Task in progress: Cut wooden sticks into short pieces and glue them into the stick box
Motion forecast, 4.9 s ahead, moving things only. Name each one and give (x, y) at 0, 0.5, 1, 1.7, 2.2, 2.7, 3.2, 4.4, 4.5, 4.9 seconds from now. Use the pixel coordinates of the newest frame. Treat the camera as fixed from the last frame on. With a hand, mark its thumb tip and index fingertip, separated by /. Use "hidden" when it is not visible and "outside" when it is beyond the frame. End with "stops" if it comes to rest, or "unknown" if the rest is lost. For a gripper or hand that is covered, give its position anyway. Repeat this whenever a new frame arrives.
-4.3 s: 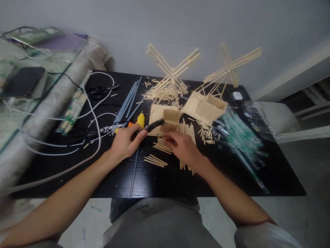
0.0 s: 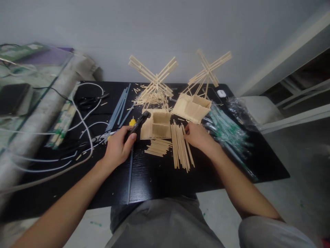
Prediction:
black cutting pliers: (137, 126) (137, 124) (139, 129) (149, 136) (150, 137) (150, 137) (150, 137) (149, 139) (149, 140) (148, 143)
long wooden stick: (189, 146) (189, 147) (163, 128) (163, 135) (163, 135) (163, 135) (163, 135) (162, 137) (162, 138) (162, 143)
left hand: (135, 133)/(134, 131) (135, 133)/(135, 130) (136, 136)/(136, 130) (146, 144)/(144, 135) (146, 144)/(144, 136) (147, 144)/(144, 136) (147, 144)/(144, 136) (146, 145)/(143, 144) (146, 146)/(143, 144) (146, 151)/(145, 144)
right hand: (187, 135)/(185, 132) (186, 135)/(185, 131) (164, 130)/(158, 130) (161, 136)/(157, 136) (161, 136)/(159, 138) (160, 137)/(157, 137) (161, 137)/(158, 137) (157, 137)/(162, 146) (157, 138)/(163, 148) (160, 144)/(158, 151)

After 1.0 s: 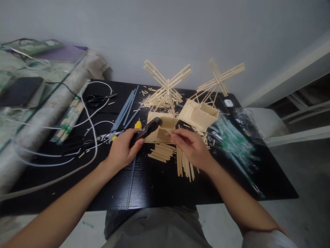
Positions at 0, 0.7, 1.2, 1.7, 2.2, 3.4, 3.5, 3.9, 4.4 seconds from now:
black cutting pliers: (145, 132) (154, 140) (155, 141) (155, 141) (155, 141) (154, 143) (154, 144) stops
long wooden stick: (172, 134) (170, 141) (170, 141) (170, 141) (170, 141) (169, 144) (169, 144) (169, 149) (168, 146)
left hand: (142, 139)/(141, 132) (151, 148)/(149, 139) (151, 148)/(149, 140) (152, 148)/(149, 139) (152, 149)/(149, 140) (151, 149)/(147, 147) (151, 150)/(147, 147) (151, 155)/(150, 147) (150, 151)/(144, 154)
right hand: (171, 136)/(165, 135) (167, 142)/(163, 141) (168, 142)/(165, 144) (167, 142)/(163, 142) (167, 143)/(164, 142) (164, 142)/(167, 152) (164, 144)/(168, 154) (167, 150)/(164, 157) (165, 146)/(164, 154)

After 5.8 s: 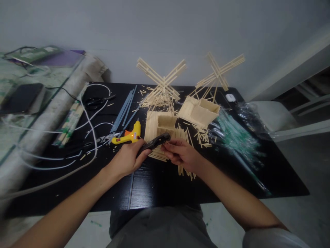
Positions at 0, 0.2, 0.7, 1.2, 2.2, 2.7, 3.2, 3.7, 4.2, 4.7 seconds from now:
black cutting pliers: (152, 143) (152, 144) (152, 143) (151, 138) (147, 136) (148, 138) (151, 140) (151, 141) (151, 141) (148, 136)
left hand: (148, 148)/(142, 153) (148, 148)/(142, 153) (148, 148)/(142, 153) (147, 143)/(142, 154) (142, 138)/(149, 151) (146, 144)/(143, 145) (150, 147)/(144, 138) (150, 147)/(144, 138) (149, 147)/(143, 138) (146, 142)/(143, 147)
right hand: (163, 143)/(163, 151) (163, 143)/(163, 151) (163, 141)/(162, 150) (164, 139)/(161, 148) (164, 138)/(161, 144) (164, 137)/(162, 145) (164, 139)/(164, 146) (164, 140)/(163, 148) (164, 140)/(164, 147) (164, 138)/(161, 144)

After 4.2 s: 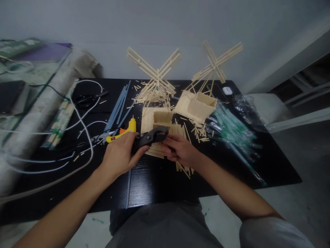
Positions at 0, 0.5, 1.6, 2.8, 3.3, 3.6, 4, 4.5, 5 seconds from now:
black cutting pliers: (147, 138) (144, 134) (83, 115) (134, 132) (138, 149) (133, 155) (119, 154) (132, 160) (133, 160)
long wooden stick: (162, 138) (160, 137) (124, 133) (142, 144) (146, 152) (142, 149) (141, 147) (138, 150) (138, 149)
left hand: (145, 145)/(139, 136) (142, 140)/(140, 145) (120, 127)/(117, 127) (142, 140)/(140, 139) (140, 150)/(144, 147) (138, 153)/(141, 149) (120, 163)/(117, 152) (122, 166)/(123, 152) (130, 168)/(123, 159)
right hand: (161, 136)/(161, 144) (160, 135)/(157, 142) (149, 154)/(157, 152) (145, 155)/(146, 155) (146, 159)/(147, 159) (146, 160)/(143, 152) (145, 160)/(142, 146) (148, 158)/(142, 144) (149, 157)/(143, 146)

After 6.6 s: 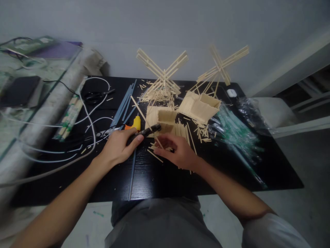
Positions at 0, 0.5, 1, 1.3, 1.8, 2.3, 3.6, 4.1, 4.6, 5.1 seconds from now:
black cutting pliers: (144, 133) (147, 136) (146, 142) (145, 147) (149, 143) (148, 145) (134, 127) (152, 150) (150, 158) (131, 141)
long wooden stick: (146, 121) (147, 120) (144, 125) (144, 128) (156, 136) (160, 140) (145, 148) (152, 149) stops
left hand: (142, 135)/(136, 142) (146, 140)/(140, 144) (145, 148)/(145, 144) (145, 153)/(146, 147) (147, 146)/(140, 149) (148, 148)/(138, 149) (145, 139)/(141, 142) (145, 149)/(150, 148) (141, 153)/(151, 152) (135, 148)/(134, 146)
right hand: (153, 152)/(156, 142) (155, 145)/(156, 144) (158, 153)/(158, 155) (159, 157)/(157, 162) (159, 159)/(156, 135) (158, 161)/(154, 142) (151, 157)/(154, 146) (150, 154)/(152, 150) (154, 157)/(152, 155) (148, 159)/(151, 147)

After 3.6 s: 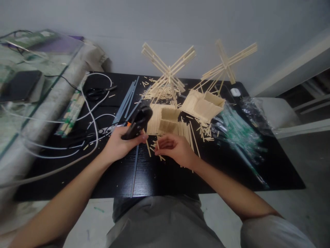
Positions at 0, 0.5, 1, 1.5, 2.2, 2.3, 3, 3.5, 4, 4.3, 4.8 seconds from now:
black cutting pliers: (137, 124) (154, 148) (153, 156) (134, 139) (142, 153) (142, 153) (141, 154) (147, 128) (150, 132) (151, 134) (148, 128)
long wooden stick: (147, 145) (154, 147) (153, 147) (152, 147) (151, 149) (151, 149) (150, 148) (152, 122) (157, 129) (159, 133) (162, 138)
left hand: (148, 136)/(144, 140) (148, 147)/(153, 146) (144, 150)/(154, 150) (137, 145)/(136, 144) (130, 159)/(131, 145) (131, 159)/(131, 146) (121, 157)/(126, 157) (145, 132)/(141, 127) (148, 136)/(138, 139) (150, 137)/(139, 141) (146, 131)/(138, 138)
right hand: (154, 155)/(157, 144) (152, 152)/(154, 148) (157, 155)/(154, 153) (150, 157)/(153, 145) (152, 154)/(154, 144) (153, 153)/(154, 144) (153, 154)/(154, 146) (163, 142)/(164, 141) (167, 132)/(164, 133) (159, 145)/(161, 141) (160, 141)/(159, 139)

